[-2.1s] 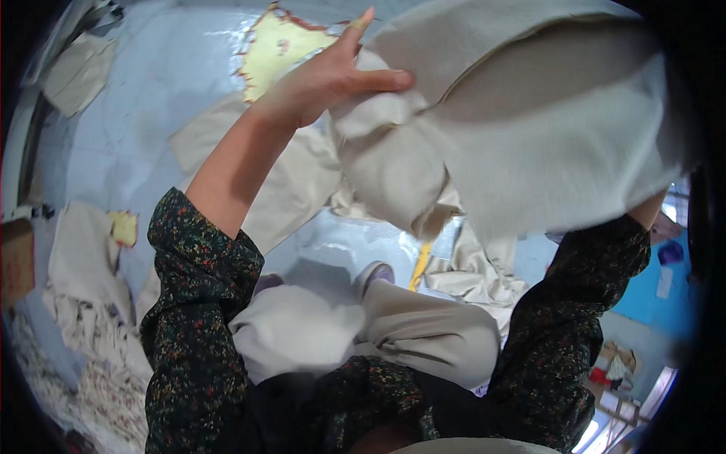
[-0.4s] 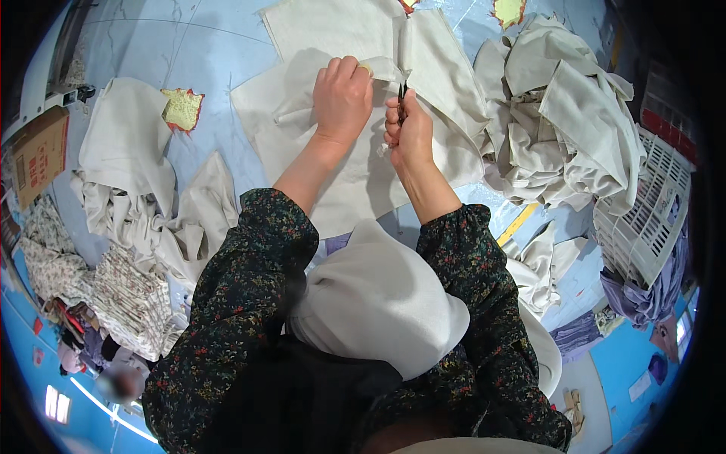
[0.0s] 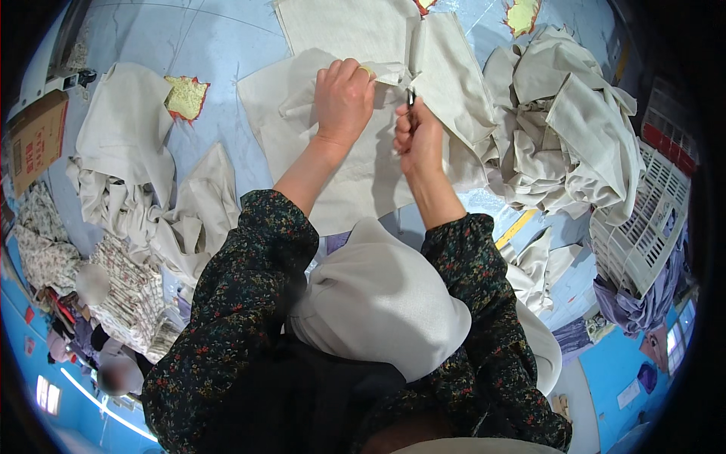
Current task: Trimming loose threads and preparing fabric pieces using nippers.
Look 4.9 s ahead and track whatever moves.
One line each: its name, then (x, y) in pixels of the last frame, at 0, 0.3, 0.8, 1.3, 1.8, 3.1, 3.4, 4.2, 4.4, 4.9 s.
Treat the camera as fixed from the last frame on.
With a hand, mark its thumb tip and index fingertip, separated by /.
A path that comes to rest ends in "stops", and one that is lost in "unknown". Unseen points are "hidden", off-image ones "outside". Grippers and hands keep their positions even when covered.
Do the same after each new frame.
black thread nippers: (411, 107) (413, 92) (316, 107) (313, 152) (313, 142) (522, 94) (520, 128) (487, 115) (479, 112) (456, 105)
beige fabric piece: (380, 136) (378, 135) (364, 143) (353, 156) (367, 156) (388, 107) (275, 106) stops
beige fabric piece: hidden hidden hidden hidden hidden (600, 129) (600, 129) (548, 103) (510, 83) (403, 130)
left hand: (375, 84)/(371, 80) (367, 83)/(363, 80) (286, 129)/(295, 142) (301, 158)/(299, 158) (292, 158)/(286, 155) (257, 115)/(250, 116) (231, 124)/(227, 126) (497, 134)/(494, 89) (371, 74)/(369, 47) (353, 91)/(351, 77)
right hand: (422, 98)/(403, 109) (424, 83)/(405, 95) (314, 95)/(309, 114) (308, 142)/(321, 162) (310, 129)/(322, 151) (511, 95)/(515, 93) (526, 136)/(528, 124) unknown

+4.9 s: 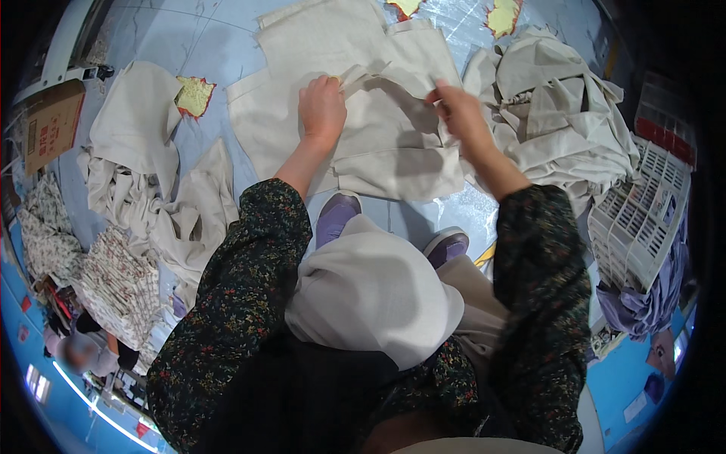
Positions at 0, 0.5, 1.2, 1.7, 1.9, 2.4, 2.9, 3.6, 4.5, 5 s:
black thread nippers: (437, 100) (387, 93) (385, 94) (387, 87) (408, 76) (386, 88) (339, 146) (409, 111) hidden hidden
beige fabric piece: (391, 131) (382, 133) (380, 132) (378, 131) (378, 133) (378, 134) (376, 124) (374, 130) (389, 95) (350, 92)
left hand: (343, 93)/(341, 80) (339, 96)/(341, 88) (339, 95)/(340, 87) (343, 93)/(341, 89) (340, 93)/(337, 88) (339, 95)/(336, 93) (307, 151)/(314, 160) (318, 171)/(314, 171) (283, 127)/(302, 114) (220, 144)/(226, 143)
right hand: (437, 81)/(428, 100) (390, 82)/(377, 100) (390, 82)/(376, 101) (391, 73)/(380, 90) (414, 62)/(401, 79) (390, 77)/(381, 94) (335, 146)/(351, 153) (394, 134)/(412, 112) (518, 46)/(520, 48) (496, 78)/(499, 90)

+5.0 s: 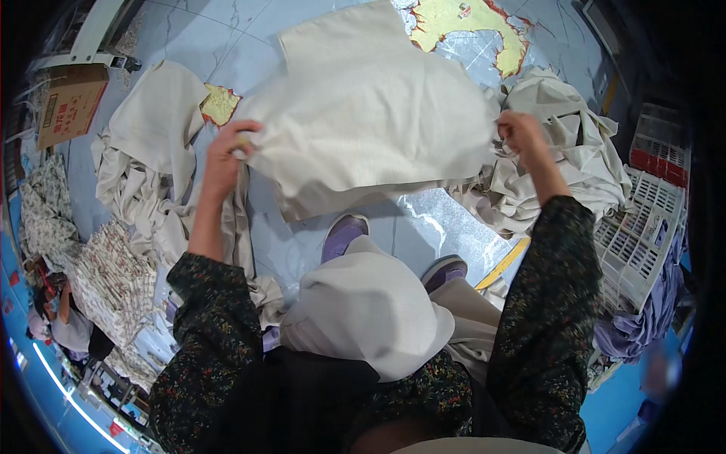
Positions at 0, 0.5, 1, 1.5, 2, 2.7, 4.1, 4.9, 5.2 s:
black thread nippers: hidden hidden hidden hidden (456, 125) (364, 97) (456, 128) (446, 134) (463, 127)
beige fabric piece: (369, 119) (319, 73) stops
beige fabric piece: hidden (586, 142) (640, 146) (535, 49) (393, 153) (390, 152) (403, 151) stops
left hand: (242, 154)/(248, 154) (352, 200)/(355, 191) (401, 154)/(405, 150) (360, 22)/(363, 5) (333, 132)/(323, 128) (347, 111)/(339, 107) (412, 92)/(412, 91) (408, 90)/(409, 87) (409, 90)/(408, 83)
right hand: (499, 114)/(501, 125) (572, 165)/(574, 155) (651, 127)/(649, 116) (670, 190)/(666, 186) (466, 118)/(459, 136) (365, 88)/(364, 110) (466, 123)/(447, 124) (456, 128)/(438, 132) (473, 123)/(458, 130)

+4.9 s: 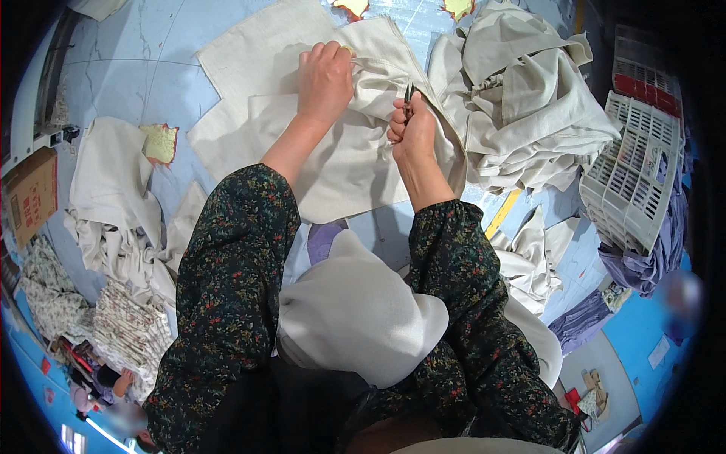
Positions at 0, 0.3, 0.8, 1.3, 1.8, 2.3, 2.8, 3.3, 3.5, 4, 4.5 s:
black thread nippers: (408, 102) (426, 88) (492, 148) (547, 33) (477, 100) (470, 149) (457, 211) (389, 77) (370, 78) (358, 66) (309, 139)
beige fabric piece: (363, 136) (364, 136) (362, 130) (309, 83) (238, 124) stops
beige fabric piece: hidden hidden hidden hidden (549, 96) (567, 93) (394, 114) (346, 132) (340, 132) (326, 139) (341, 144)
left hand: (352, 65)/(351, 62) (353, 65)/(350, 58) (277, 139)/(264, 139) (130, 166)/(127, 162) (219, 178)/(200, 178) (332, 107)/(335, 98) (277, 62)/(327, 68) (291, 128)/(286, 125) (288, 131)/(285, 127) (280, 141)/(277, 137) (275, 144)/(277, 146)
right hand: (418, 92)/(398, 102) (436, 82)/(421, 93) (482, 148)/(485, 147) (524, 36)/(519, 35) (481, 104)/(487, 95) (622, 88)/(619, 96) (476, 208)/(472, 204) (388, 72)/(378, 94) (374, 67)/(358, 88) (361, 58)/(353, 77) (307, 145)/(324, 137)

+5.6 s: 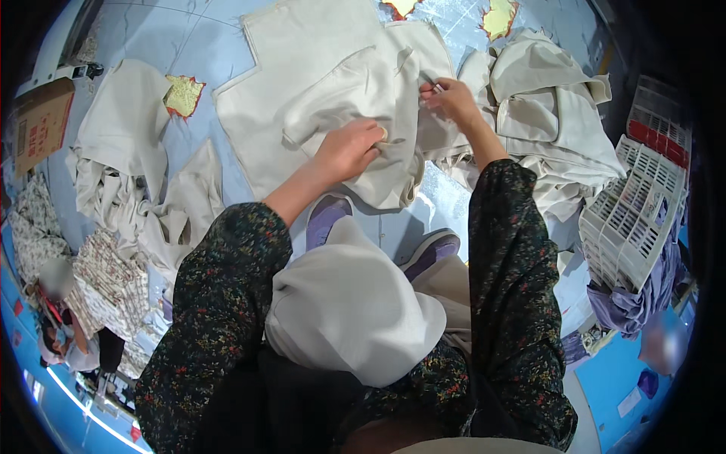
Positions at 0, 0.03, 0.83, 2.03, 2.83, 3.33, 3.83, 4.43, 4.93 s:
black thread nippers: (434, 86) (429, 88) (498, 4) (587, 166) (509, 186) (450, 165) (451, 148) (450, 163) (508, 131)
beige fabric piece: (363, 113) (364, 115) (298, 38) (452, 119) stops
beige fabric piece: hidden hidden hidden (573, 136) (531, 144) (493, 132) (503, 127) (492, 118) (456, 129)
left hand: (374, 154)/(377, 136) (373, 159)/(376, 140) (152, 77)/(140, 58) (282, 186)/(283, 185) (441, 152)/(445, 139) (412, 144)/(409, 143) (422, 144)/(414, 142) (393, 154)/(379, 156) (425, 84)/(416, 98)
right hand: (427, 94)/(429, 90) (424, 99)/(425, 96) (478, 14)/(474, 14) (570, 166)/(575, 156) (497, 174)/(494, 169) (459, 160)/(449, 181) (456, 157)/(470, 156) (462, 159)/(470, 158) (502, 132)/(512, 128)

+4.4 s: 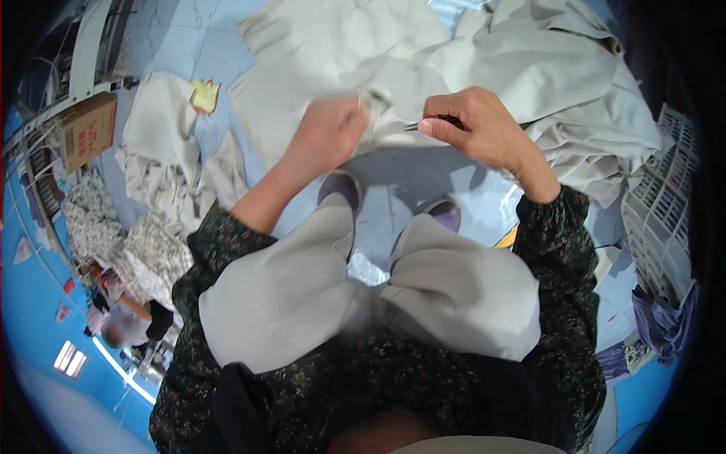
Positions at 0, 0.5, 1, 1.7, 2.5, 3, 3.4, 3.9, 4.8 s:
black thread nippers: (420, 126) (520, 93) (524, 98) (513, 170) (493, 179) (553, 81) hidden (471, 78) (553, 117)
beige fabric piece: (476, 74) (459, 95) (473, 105) (500, 131) (501, 136) (472, 131) (374, 2) (326, 68) (368, 66)
beige fabric piece: hidden hidden hidden hidden hidden hidden hidden (580, 98) (600, 108)
left hand: (366, 125)/(357, 128) (418, 54)/(415, 70) (449, 109)/(444, 110) (461, 163)/(465, 155) (458, 171)/(462, 165) (400, 92)/(396, 79) (160, 72)/(158, 62) (264, 168)/(266, 155) (317, 159)/(315, 157)
right hand: (430, 120)/(447, 119) (511, 94)/(525, 89) (517, 104)/(519, 92) (518, 172)/(498, 182) (503, 173)/(488, 195) (553, 88)/(563, 88) unknown

